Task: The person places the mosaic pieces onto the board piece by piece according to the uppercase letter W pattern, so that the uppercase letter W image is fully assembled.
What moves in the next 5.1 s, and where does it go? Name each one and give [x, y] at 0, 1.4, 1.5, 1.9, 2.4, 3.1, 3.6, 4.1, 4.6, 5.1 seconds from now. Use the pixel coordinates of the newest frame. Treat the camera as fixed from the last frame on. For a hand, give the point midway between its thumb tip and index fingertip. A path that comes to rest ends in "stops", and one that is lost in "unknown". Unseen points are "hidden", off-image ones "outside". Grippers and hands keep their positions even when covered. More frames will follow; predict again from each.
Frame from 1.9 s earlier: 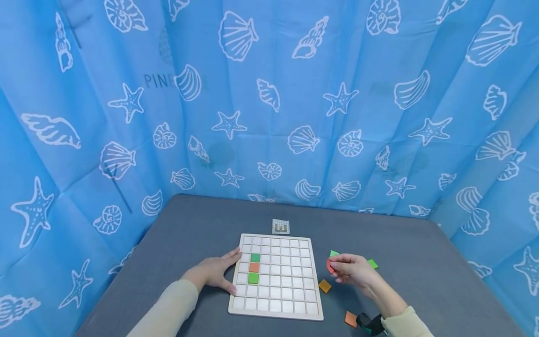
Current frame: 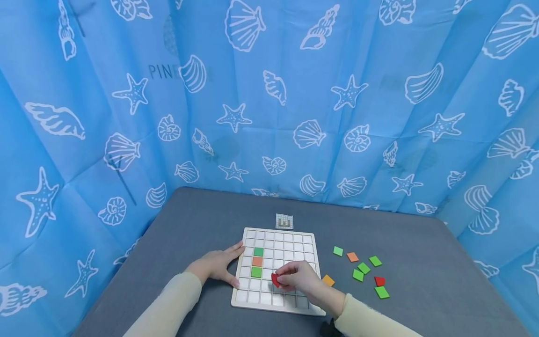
red quarter-circle tile: [275, 280] [256, 283] stops
right hand: [281, 278] [263, 283] [264, 283] [262, 284] [275, 277] [312, 260] [329, 261] [345, 259] [360, 267] [363, 274]

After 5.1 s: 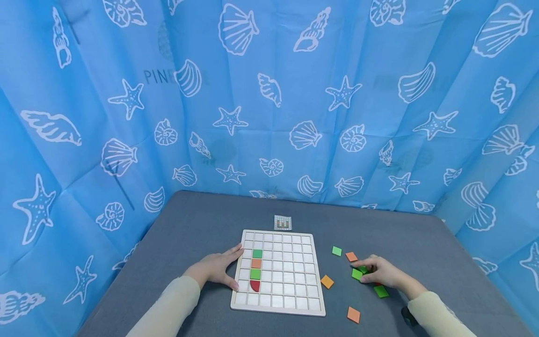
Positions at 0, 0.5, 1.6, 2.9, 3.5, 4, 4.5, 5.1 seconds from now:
bright green square tile: [357, 274] [356, 274] [352, 268] [325, 257] [302, 273] [289, 284] [279, 287] [270, 287]
right hand: [361, 273] [361, 275] [357, 265] [330, 256] [308, 273] [295, 284] [284, 287] [276, 287]

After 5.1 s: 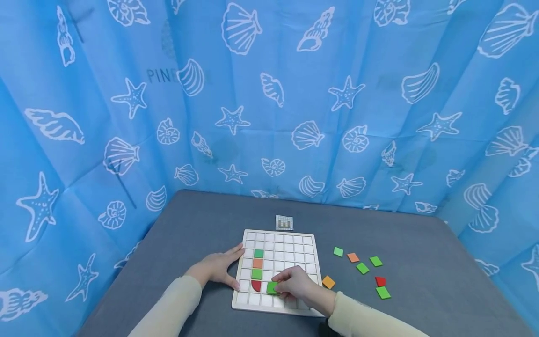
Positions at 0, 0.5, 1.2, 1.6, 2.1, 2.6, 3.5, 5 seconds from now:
yellow-orange square tile: [328, 282] [328, 282] [328, 282] [328, 282] [328, 282] [328, 282] [329, 282] [328, 268]
right hand: [278, 287] [274, 286] [274, 288] [275, 286] [296, 270] [325, 264] [334, 282] [333, 268]

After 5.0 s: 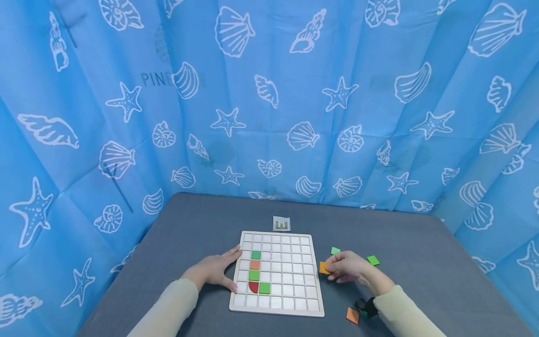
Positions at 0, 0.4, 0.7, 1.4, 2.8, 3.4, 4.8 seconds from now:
yellow-orange square tile: [324, 268] [312, 260] [306, 258] [288, 259] [277, 265] stops
right hand: [330, 268] [318, 259] [312, 257] [295, 258] [284, 263] [294, 258] [341, 246]

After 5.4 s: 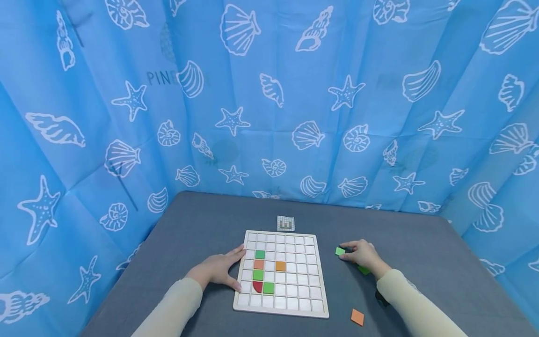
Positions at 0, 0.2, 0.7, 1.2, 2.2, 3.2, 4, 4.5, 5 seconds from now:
mint green square tile: [339, 251] [340, 251] [341, 252] [338, 246] [314, 257] [289, 273] [283, 276] stops
right hand: [345, 251] [346, 253] [347, 254] [344, 246] [321, 257] [296, 272] [288, 275] stops

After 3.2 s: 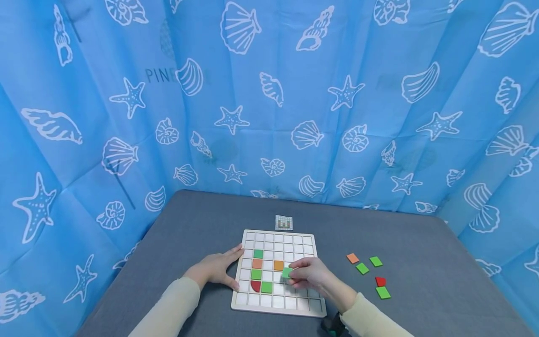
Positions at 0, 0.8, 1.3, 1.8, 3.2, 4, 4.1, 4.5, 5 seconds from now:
right hand: [294, 272] [286, 274] [287, 274] [287, 274] [335, 269] [358, 309] [358, 310] [358, 314] [361, 307]

